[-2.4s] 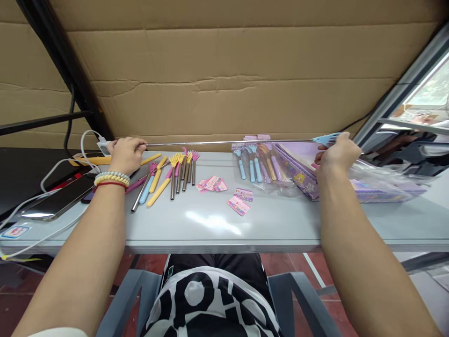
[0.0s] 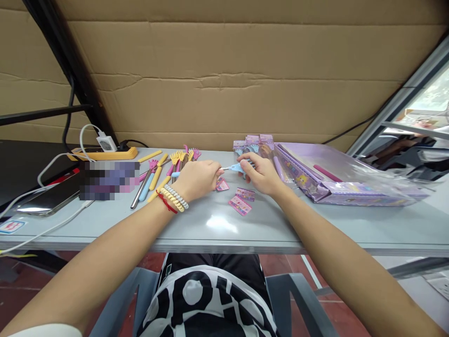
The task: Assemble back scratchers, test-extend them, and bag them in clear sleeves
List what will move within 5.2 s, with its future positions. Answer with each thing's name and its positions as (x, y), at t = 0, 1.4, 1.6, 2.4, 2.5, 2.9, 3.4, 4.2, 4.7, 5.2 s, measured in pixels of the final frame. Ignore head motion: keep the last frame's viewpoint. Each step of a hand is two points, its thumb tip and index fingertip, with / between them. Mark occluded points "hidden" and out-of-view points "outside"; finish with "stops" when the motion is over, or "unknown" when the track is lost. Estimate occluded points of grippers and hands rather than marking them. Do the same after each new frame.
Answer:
blue telescopic back scratcher: (213, 170) (217, 138) (222, 140) (216, 143) (212, 145) (206, 157) (207, 166) (206, 165) (211, 169) (209, 172)
left hand: (220, 171)/(215, 173) (157, 134)/(161, 139) (143, 134)/(146, 136) (167, 143)/(170, 150) (174, 144)/(177, 151) (200, 158)/(198, 163) (210, 165)/(208, 169) (210, 163)/(206, 170) (217, 167)/(211, 173) (218, 172)/(211, 176)
right hand: (239, 161)/(236, 164) (329, 135)/(319, 139) (343, 138)/(332, 140) (329, 126)/(292, 133) (306, 127)/(277, 135) (242, 158)/(240, 148) (267, 151)/(263, 154) (284, 161)/(282, 165) (272, 149)/(269, 151) (239, 172)/(243, 178)

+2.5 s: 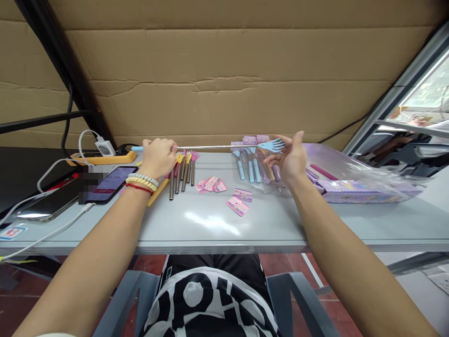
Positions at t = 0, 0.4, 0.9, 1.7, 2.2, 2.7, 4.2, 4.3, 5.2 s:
blue telescopic back scratcher: (209, 147) (204, 159) (205, 168) (204, 167) (208, 171) (207, 174) (250, 165) (253, 159) (255, 156)
left hand: (172, 146)/(175, 154) (198, 160)/(196, 165) (208, 167)/(206, 171) (208, 165)/(204, 172) (214, 168)/(210, 175) (216, 173)/(209, 177) (223, 181)/(211, 186) (220, 181)/(211, 185) (189, 174)/(181, 179)
right hand: (300, 128)/(273, 136) (239, 160)/(237, 150) (263, 152)/(260, 154) (281, 161)/(279, 165) (268, 150)/(265, 152) (236, 173)/(241, 179) (237, 172)/(233, 168) (242, 164)/(238, 165) (250, 159)/(259, 169)

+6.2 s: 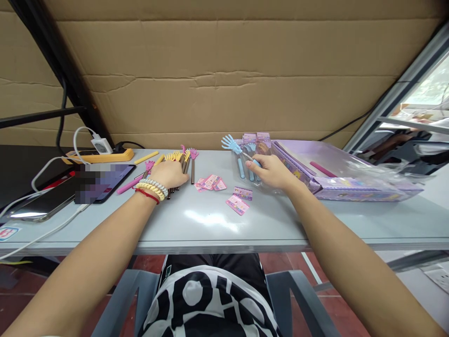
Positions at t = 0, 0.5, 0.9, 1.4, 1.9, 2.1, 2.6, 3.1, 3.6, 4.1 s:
blue telescopic back scratcher: (251, 159) (251, 160) (251, 162) (251, 165) (253, 172) (254, 172) (253, 174) (255, 171) (271, 161) (272, 161)
left hand: (186, 177)/(179, 179) (198, 178)/(194, 182) (193, 177)/(190, 179) (209, 188)/(209, 182) (209, 190)/(207, 184) (209, 189)/(207, 184) (209, 189)/(207, 186) stops
right hand: (247, 163)/(256, 172) (246, 164)/(256, 172) (246, 165)/(255, 173) (244, 171)/(255, 177) (249, 189)/(259, 182) (252, 189)/(261, 182) (254, 187)/(261, 185) (255, 185)/(262, 181) (265, 179)/(275, 177) (267, 176)/(275, 176)

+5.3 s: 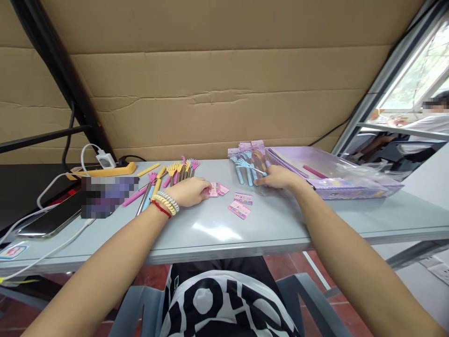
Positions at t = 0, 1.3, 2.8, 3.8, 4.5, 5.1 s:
blue telescopic back scratcher: (262, 172) (261, 175) (256, 177) (273, 156) (335, 152) (221, 153)
left hand: (208, 194)/(210, 193) (209, 194)/(210, 194) (210, 194)/(210, 193) (210, 198)/(209, 194) (210, 198)/(209, 194) (212, 194)/(214, 178)
right hand: (255, 183)/(266, 185) (254, 183)/(264, 185) (251, 186)/(260, 187) (264, 162)/(265, 169) (333, 162)/(344, 163) (234, 159)/(226, 154)

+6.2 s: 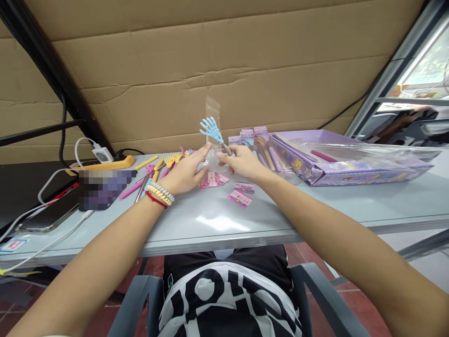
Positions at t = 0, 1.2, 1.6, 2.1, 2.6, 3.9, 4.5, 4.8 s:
blue telescopic back scratcher: (226, 148) (225, 146) (221, 157) (224, 155) (218, 157) (221, 157) stops
clear plastic sleeve: (213, 136) (207, 156) (197, 145) (187, 138) (182, 138) (171, 135) (177, 137) (176, 136)
left hand: (207, 168)/(213, 144) (216, 167)/(216, 171) (202, 149)/(204, 155) (189, 138)/(191, 142) (184, 141)/(188, 144) (180, 136)/(180, 141) (185, 139)/(183, 144) (175, 131)/(179, 144)
right hand: (217, 156)/(220, 157) (224, 155)/(223, 153) (217, 161)/(221, 160) (217, 157)/(226, 164) (219, 162)/(221, 163) (224, 159)/(225, 167) stops

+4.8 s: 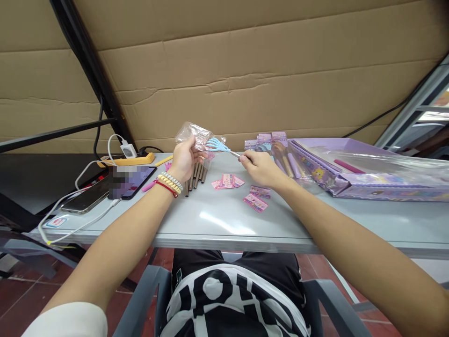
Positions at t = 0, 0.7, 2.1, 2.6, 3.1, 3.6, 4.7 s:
blue telescopic back scratcher: (239, 156) (237, 156) (222, 156) (213, 152) (205, 150) (203, 151) (213, 143)
clear plastic sleeve: (196, 137) (207, 140) (176, 131) (169, 133) (173, 136) (190, 143) (209, 139)
left hand: (196, 132)/(199, 144) (216, 141)/(220, 154) (219, 144)/(218, 151) (205, 135)/(202, 143) (205, 135)/(204, 145) (208, 139)/(208, 150) (230, 155)/(229, 157)
right hand: (241, 158)/(242, 167) (238, 162)/(238, 149) (236, 176)/(229, 149) (238, 171)/(233, 152) (237, 174)/(231, 155) (232, 176)/(231, 159) (235, 172)/(228, 155)

